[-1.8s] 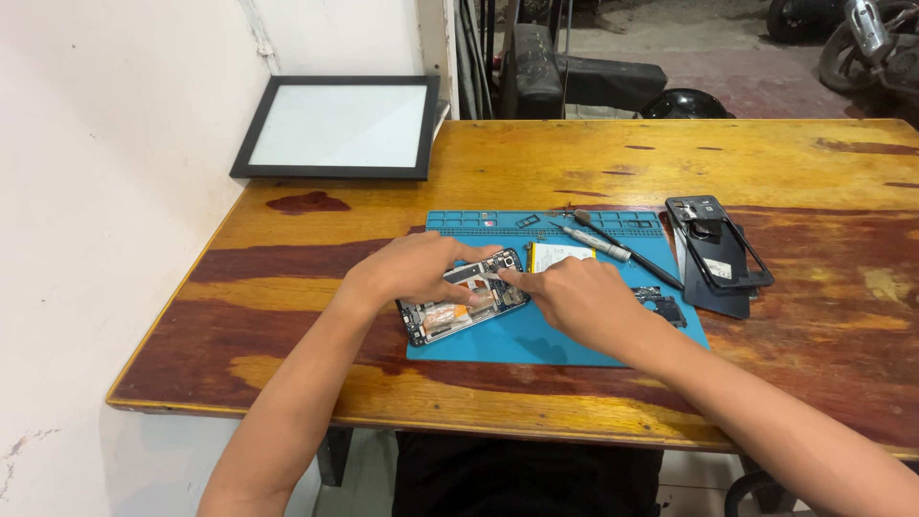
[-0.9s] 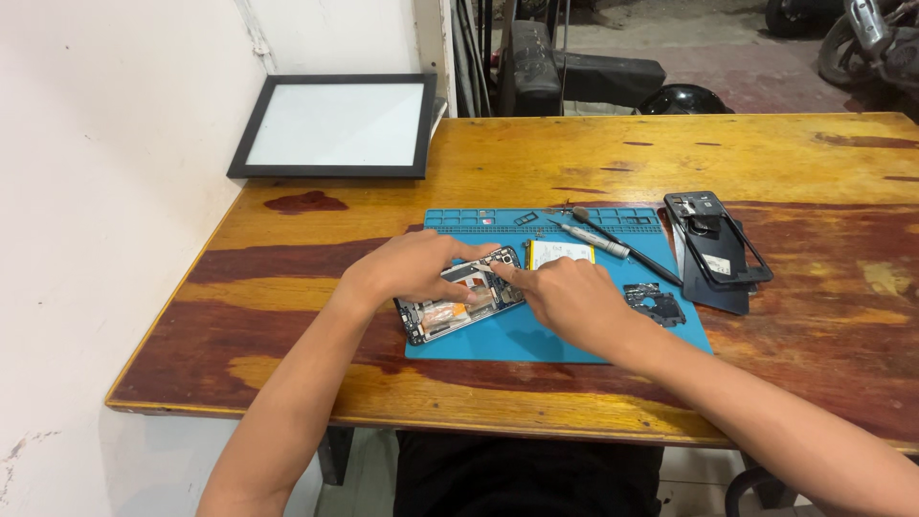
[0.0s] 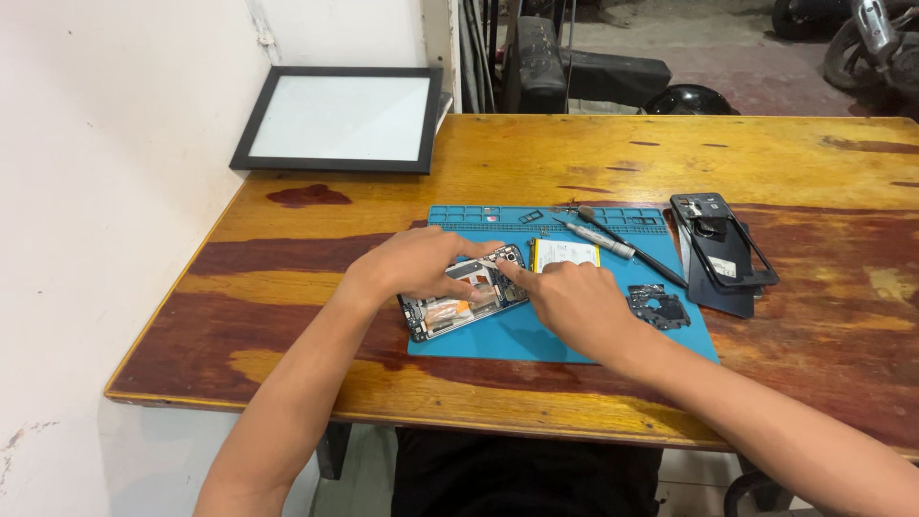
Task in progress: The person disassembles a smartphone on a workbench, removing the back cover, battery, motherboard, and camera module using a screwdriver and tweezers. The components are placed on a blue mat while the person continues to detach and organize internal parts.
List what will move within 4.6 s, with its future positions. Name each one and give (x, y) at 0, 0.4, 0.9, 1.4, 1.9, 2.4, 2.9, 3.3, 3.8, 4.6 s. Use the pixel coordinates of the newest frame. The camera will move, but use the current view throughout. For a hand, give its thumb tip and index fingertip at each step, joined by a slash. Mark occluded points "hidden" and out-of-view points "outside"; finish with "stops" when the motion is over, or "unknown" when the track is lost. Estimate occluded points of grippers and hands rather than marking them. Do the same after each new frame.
metal tweezers: (491, 264) (490, 266) (489, 264) (493, 271) (522, 259) (526, 254) (525, 253) (547, 272) (500, 317) (499, 316)
left hand: (481, 307)/(501, 251) (480, 306)/(503, 247) (481, 307)/(499, 248) (485, 304)/(506, 246) (480, 306)/(503, 250) (475, 294)/(482, 240) (497, 260)/(481, 256) (486, 244)/(476, 242) (484, 253)/(490, 250) (486, 262)/(489, 257)
right hand: (540, 290)/(502, 258) (537, 290)/(504, 262) (536, 286)/(502, 258) (536, 289)/(504, 265) (531, 269)/(535, 257) (536, 267)/(536, 251) (530, 264)/(527, 250) (536, 292)/(551, 276) (488, 335)/(481, 265) (491, 334)/(487, 283)

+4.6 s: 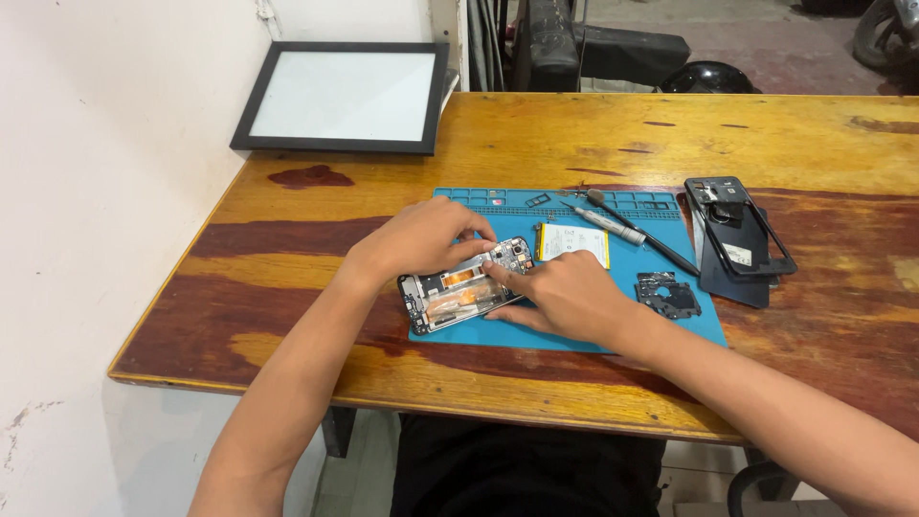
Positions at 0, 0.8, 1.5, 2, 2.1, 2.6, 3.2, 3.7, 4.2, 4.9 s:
metal tweezers: (503, 304) (498, 295) (499, 296) (501, 294) (502, 294) (503, 295) (502, 296) (498, 300) (526, 296) (537, 265)
left hand: (489, 249)/(492, 244) (491, 250)/(492, 244) (487, 251)/(492, 244) (491, 253)/(496, 248) (491, 253)/(494, 247) (492, 254)/(496, 247) (491, 253)/(494, 248) (489, 256)/(492, 252) (484, 253)/(493, 252) (486, 290)/(497, 256)
right hand: (494, 323)/(491, 271) (490, 311)/(492, 265) (493, 311)/(492, 266) (493, 308)/(494, 262) (495, 308)/(493, 268) (496, 307)/(490, 273) (500, 308)/(493, 266) (496, 309)/(490, 276) (519, 314)/(531, 291) (535, 272)/(552, 271)

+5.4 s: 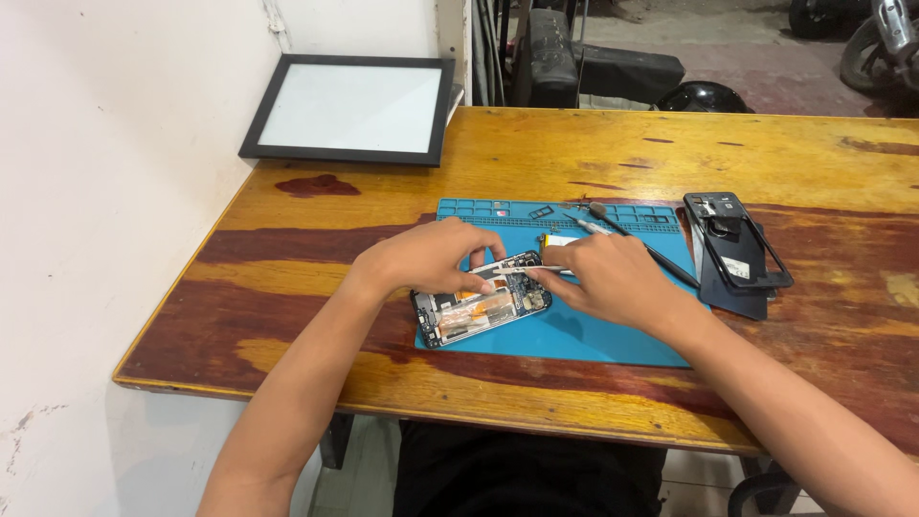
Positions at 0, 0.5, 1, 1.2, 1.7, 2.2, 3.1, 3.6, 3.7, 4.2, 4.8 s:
metal tweezers: (534, 267) (530, 271) (527, 271) (526, 271) (531, 270) (534, 272) (533, 271) (530, 296) (524, 308) stops
right hand: (535, 275)/(555, 276) (530, 279)/(548, 277) (525, 280)/(537, 275) (524, 280)/(537, 274) (530, 279)/(546, 273) (527, 280)/(541, 274) (527, 280)/(543, 274) (529, 316)/(521, 281) (527, 329)/(504, 282) (513, 326)/(498, 277) (521, 326)/(499, 276)

